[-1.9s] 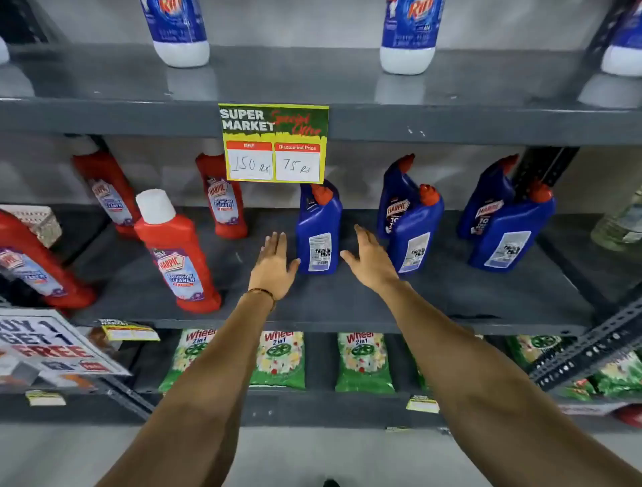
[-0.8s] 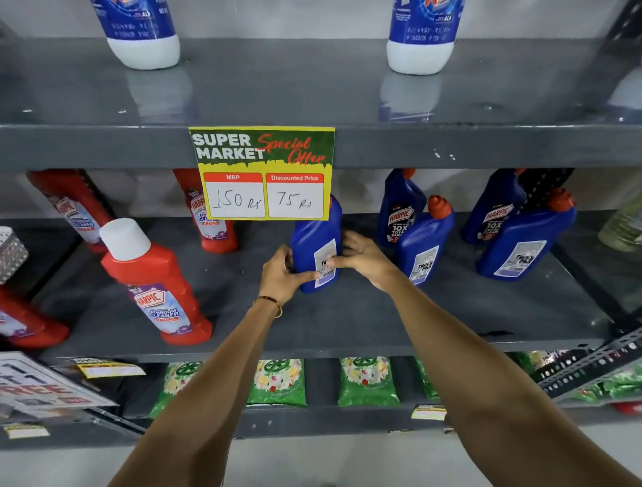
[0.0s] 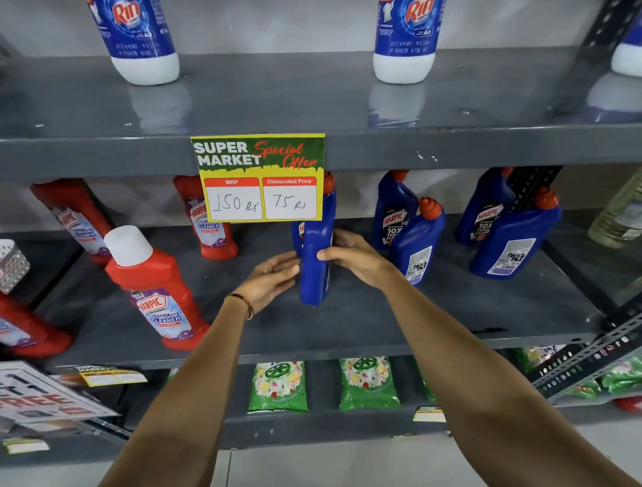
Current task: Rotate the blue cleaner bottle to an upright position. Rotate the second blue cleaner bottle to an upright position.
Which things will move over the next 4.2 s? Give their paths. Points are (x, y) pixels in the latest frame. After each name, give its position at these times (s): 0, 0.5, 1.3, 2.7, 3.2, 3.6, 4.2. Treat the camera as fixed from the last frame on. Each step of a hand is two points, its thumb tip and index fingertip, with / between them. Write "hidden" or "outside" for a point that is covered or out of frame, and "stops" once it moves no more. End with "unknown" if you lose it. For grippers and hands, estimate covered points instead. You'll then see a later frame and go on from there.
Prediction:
blue Harpic cleaner bottle with orange cap: (316, 249) (316, 255) (312, 264) stops
blue Harpic cleaner bottle with orange cap: (416, 244) (416, 244) (416, 244) (416, 244) (437, 229) (437, 235) (417, 247)
left hand: (298, 271)/(302, 257) (310, 280)/(311, 265) (316, 291)/(289, 283) (419, 280)/(400, 258) (438, 260)/(423, 245) (422, 263)/(426, 257) (424, 282)/(396, 269)
right hand: (316, 258)/(312, 241) (322, 257)/(312, 243) (334, 273)/(337, 248) (425, 266)/(419, 246) (422, 246)/(425, 224) (439, 244)/(422, 229) (438, 259)/(426, 234)

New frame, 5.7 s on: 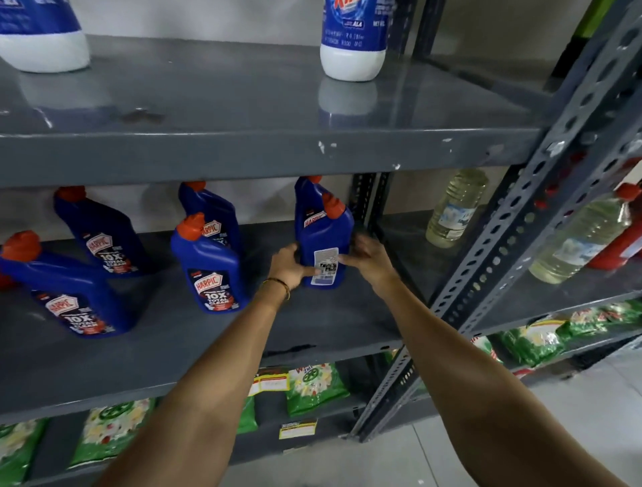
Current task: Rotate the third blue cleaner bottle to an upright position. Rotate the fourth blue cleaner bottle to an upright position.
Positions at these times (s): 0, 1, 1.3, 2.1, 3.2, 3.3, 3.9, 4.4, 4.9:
blue Harpic cleaner bottle with orange cap: (326, 244) (335, 241) (331, 246) (330, 247) (334, 263) (337, 272) (345, 292) stops
left hand: (322, 273)/(308, 253) (317, 267)/(319, 263) (328, 275)/(330, 270) (327, 280)/(309, 271) (326, 301)/(315, 297) (330, 311)/(316, 304) (337, 334)/(320, 323) (320, 337)/(302, 322) (237, 344)/(226, 333)
right hand: (330, 260)/(342, 243) (324, 249)/(325, 228) (336, 236)/(321, 230) (353, 251)/(345, 233) (343, 298)/(344, 287) (347, 306)/(348, 294) (356, 329)/(356, 316) (351, 339)/(355, 322) (324, 353)/(335, 347)

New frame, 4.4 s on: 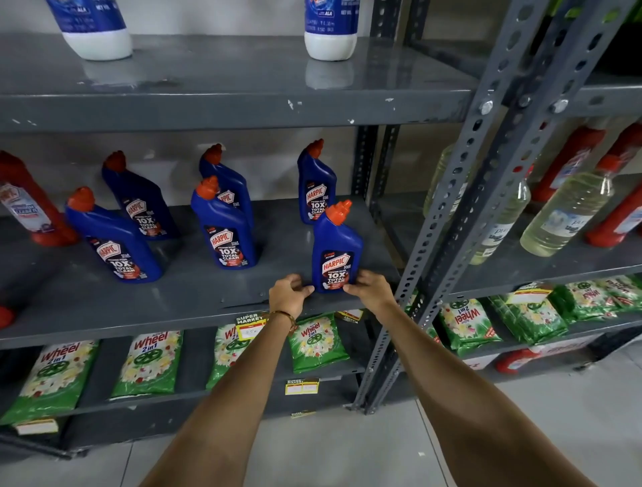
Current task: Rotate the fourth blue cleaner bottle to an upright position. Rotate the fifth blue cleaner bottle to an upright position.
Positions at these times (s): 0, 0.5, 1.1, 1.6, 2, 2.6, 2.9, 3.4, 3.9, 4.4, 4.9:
blue Harpic cleaner bottle with orange cap: (223, 226) (223, 226) (223, 226) (224, 228) (217, 248) (213, 258) (211, 261) stops
left hand: (313, 288)/(300, 277) (243, 289)/(236, 282) (214, 267)/(200, 254) (219, 262)/(213, 253) (211, 281)/(204, 273) (206, 294)/(199, 283) (206, 299)/(198, 287) (144, 302)/(140, 294) (81, 296)/(80, 289) (105, 276)/(100, 259) (98, 284)/(98, 273)
right hand: (341, 291)/(346, 279) (315, 300)/(326, 297) (246, 264)/(270, 249) (245, 256)/(250, 248) (237, 278)/(248, 267) (235, 288)/(240, 280) (234, 292)/(239, 282) (224, 302)/(232, 306) (141, 296)/(172, 288) (136, 274)/(160, 257) (138, 282)/(156, 271)

